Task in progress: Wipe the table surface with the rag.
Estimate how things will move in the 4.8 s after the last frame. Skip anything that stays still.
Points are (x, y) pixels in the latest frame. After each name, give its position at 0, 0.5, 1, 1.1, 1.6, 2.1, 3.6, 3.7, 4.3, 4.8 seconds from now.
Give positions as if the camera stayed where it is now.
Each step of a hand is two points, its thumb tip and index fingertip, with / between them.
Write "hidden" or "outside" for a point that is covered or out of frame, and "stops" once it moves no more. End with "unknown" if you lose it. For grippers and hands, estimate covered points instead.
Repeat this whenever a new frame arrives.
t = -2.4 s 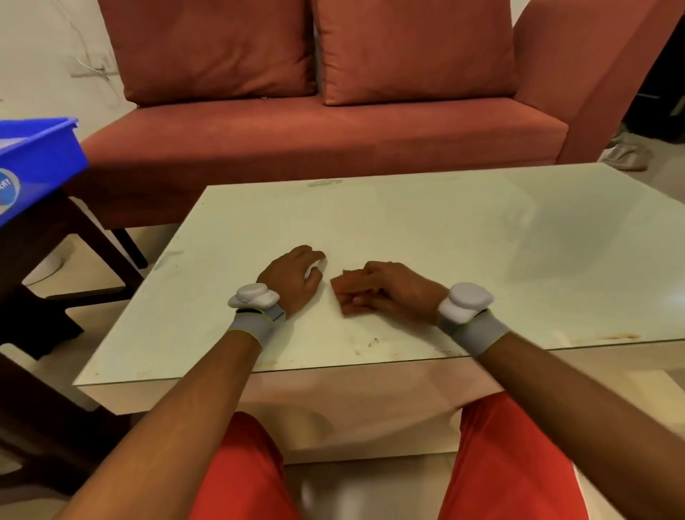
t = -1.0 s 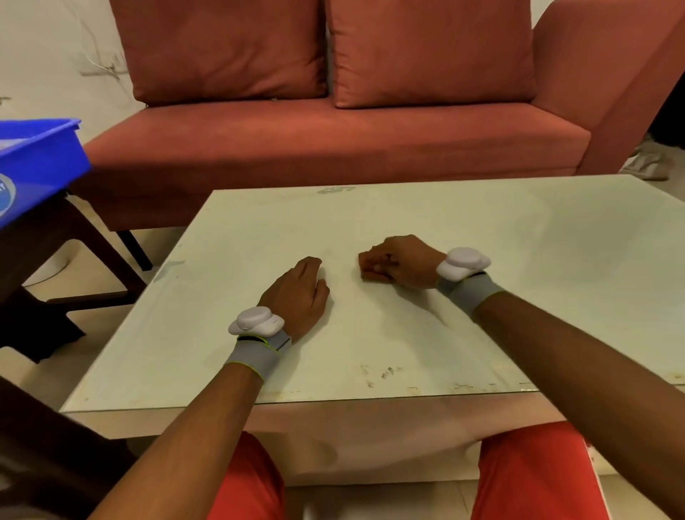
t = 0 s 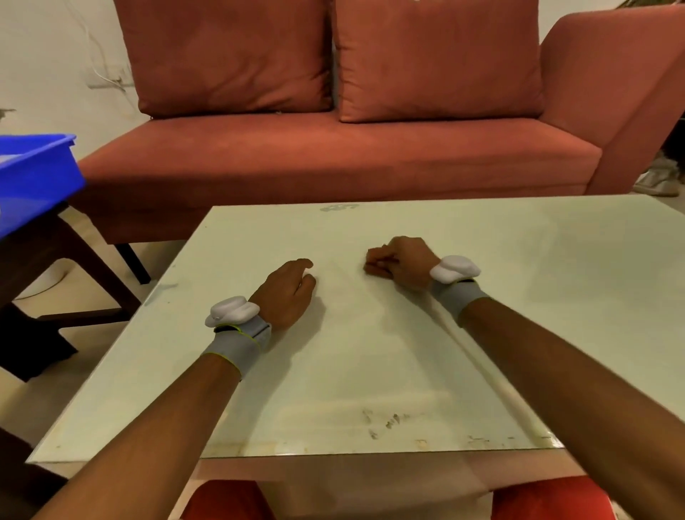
reddish-brown rag: (376, 263) (375, 249) (358, 230) (328, 242) (330, 236) (326, 224) (414, 240) (426, 229) (399, 242) (393, 261)
left hand: (309, 275)/(310, 263) (320, 252)/(318, 249) (313, 222)/(313, 225) (316, 223)/(316, 224) (317, 218)/(318, 223) (320, 223)/(317, 215) (338, 232)/(341, 228) (339, 232)/(341, 228) (360, 253)/(360, 254) (361, 260)/(365, 266)
right hand: (374, 265)/(369, 257) (368, 253)/(360, 247) (357, 229)/(351, 225) (333, 253)/(324, 252) (332, 240)/(323, 239) (332, 231)/(325, 230) (419, 254)/(402, 243) (422, 236)/(413, 226) (390, 252)/(387, 249) (386, 270)/(386, 264)

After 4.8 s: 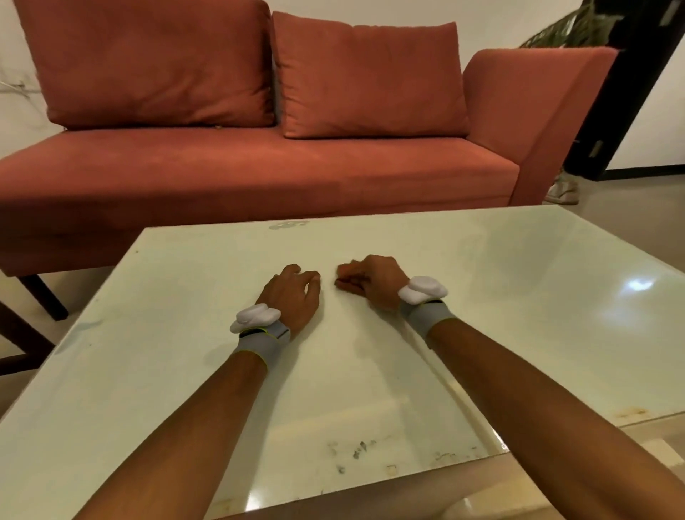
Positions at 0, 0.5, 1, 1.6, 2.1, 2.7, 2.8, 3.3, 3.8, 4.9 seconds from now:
reddish-brown rag: (348, 278) (340, 306) (340, 354) (396, 422) (472, 436) (518, 367) (488, 309) (464, 301) (447, 276) (393, 253)
left hand: (315, 279)/(319, 284) (324, 284)/(329, 280) (326, 302)/(334, 289) (339, 315)/(354, 304) (397, 315)/(396, 305) (392, 308)/(385, 305) (391, 304)/(382, 307) (410, 302)/(389, 309) (404, 308)/(377, 290) (363, 261)/(351, 262)
right hand: (341, 287)/(340, 281) (345, 338)/(340, 325) (343, 365)/(332, 353) (420, 428)/(402, 426) (503, 433)/(486, 439) (527, 367)/(509, 364) (492, 324)/(474, 313) (461, 311)/(448, 306) (450, 279)/(439, 269) (401, 266)/(390, 261)

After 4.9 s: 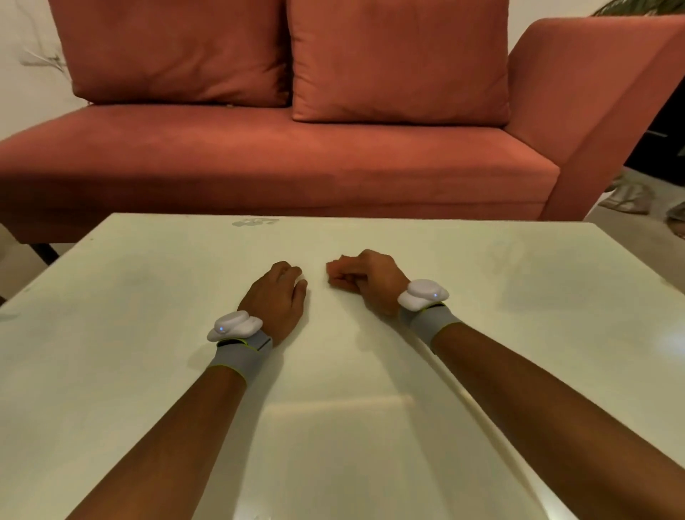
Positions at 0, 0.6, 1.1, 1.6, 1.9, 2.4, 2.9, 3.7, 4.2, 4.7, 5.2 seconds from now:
reddish-brown rag: (339, 273) (351, 284) (344, 264) (321, 235) (388, 218) (407, 219) (410, 225) (404, 280) (390, 305) (389, 305) (391, 332)
left hand: (302, 280)/(299, 275) (305, 260)/(296, 270) (301, 256)/(300, 249) (314, 255)/(309, 247) (337, 266)/(340, 250) (333, 264)/(338, 248) (333, 264)/(338, 248) (333, 266)/(338, 250) (333, 265)/(336, 251) (333, 266)/(337, 253) (336, 267)/(331, 273)
right hand: (346, 290)/(336, 282) (368, 285)/(354, 286) (352, 271)/(337, 263) (335, 243)/(327, 238) (382, 218)/(392, 224) (398, 220)/(402, 223) (409, 225)/(414, 233) (409, 293)/(389, 280) (411, 303)/(390, 293) (401, 309)/(382, 298) (413, 331)/(395, 321)

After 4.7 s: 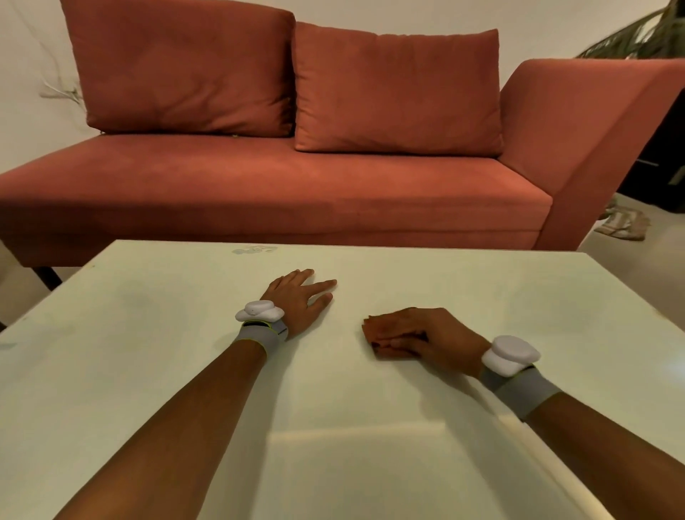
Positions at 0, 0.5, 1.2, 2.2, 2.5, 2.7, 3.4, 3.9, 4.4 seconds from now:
reddish-brown rag: (383, 336) (384, 364) (441, 343) (435, 383) (372, 477) (428, 420) outside (431, 501) outside
left hand: (328, 296)/(333, 282) (331, 297)/(327, 302) (337, 346)/(346, 337) (349, 378)/(351, 363) (346, 376)/(349, 360) (344, 378)/(348, 359) (362, 382)/(366, 346) (423, 378)/(425, 342) (439, 392)/(440, 376)
right hand: (395, 340)/(376, 328) (406, 363)/(389, 353) (449, 351)/(435, 341) (433, 383)/(433, 376) (398, 491)/(376, 474) (430, 427)/(413, 412) outside outside outside

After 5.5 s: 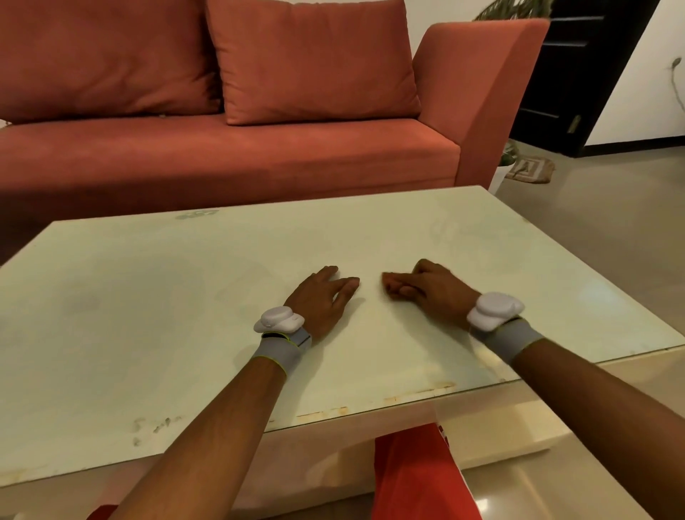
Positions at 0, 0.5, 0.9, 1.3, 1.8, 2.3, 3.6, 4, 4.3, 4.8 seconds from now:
reddish-brown rag: (395, 285) (385, 266) (347, 282) (360, 281) (366, 270) (373, 252) (325, 221) (326, 225) (354, 197) (397, 195)
left hand: (352, 284)/(357, 280) (343, 277)/(344, 281) (330, 271)/(336, 262) (326, 264)/(331, 256) (326, 258)/(327, 259) (315, 226)/(315, 221) (308, 228)/(311, 216) (311, 228)/(311, 219) (309, 227)/(308, 219) (331, 220)/(330, 213)
right hand: (402, 286)/(390, 273) (388, 266)/(377, 262) (353, 279)/(342, 276) (363, 276)/(356, 276) (362, 271)/(354, 270) (380, 248)/(370, 246) (328, 217)/(322, 216) (330, 225)/(322, 220) (359, 200)/(362, 197) (394, 194)/(395, 194)

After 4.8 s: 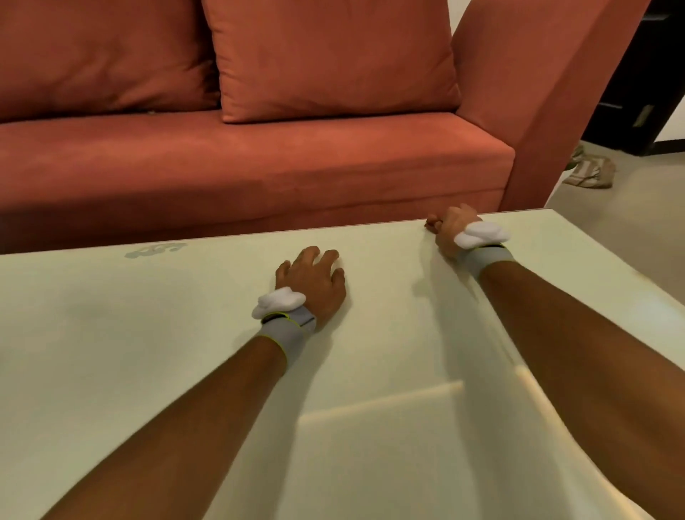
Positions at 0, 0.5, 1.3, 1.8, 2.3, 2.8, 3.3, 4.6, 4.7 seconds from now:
reddish-brown rag: (432, 224) (434, 229) (456, 293) (425, 329) (434, 345) (449, 385) (520, 417) (437, 445) outside
left hand: (335, 267)/(335, 253) (336, 268)/(338, 252) (333, 270)/(335, 259) (334, 269)/(333, 253) (351, 318)/(350, 311) (355, 351)/(355, 332) (357, 351)/(357, 331) (407, 417)/(421, 379) (408, 419)/(419, 383)
right hand: (428, 223)/(429, 222) (441, 231)/(447, 235) (464, 297)/(452, 291) (451, 320)/(447, 308) (451, 352)/(423, 335) (489, 389)/(456, 369) (539, 435)/(504, 411) (452, 482)/(419, 454) outside

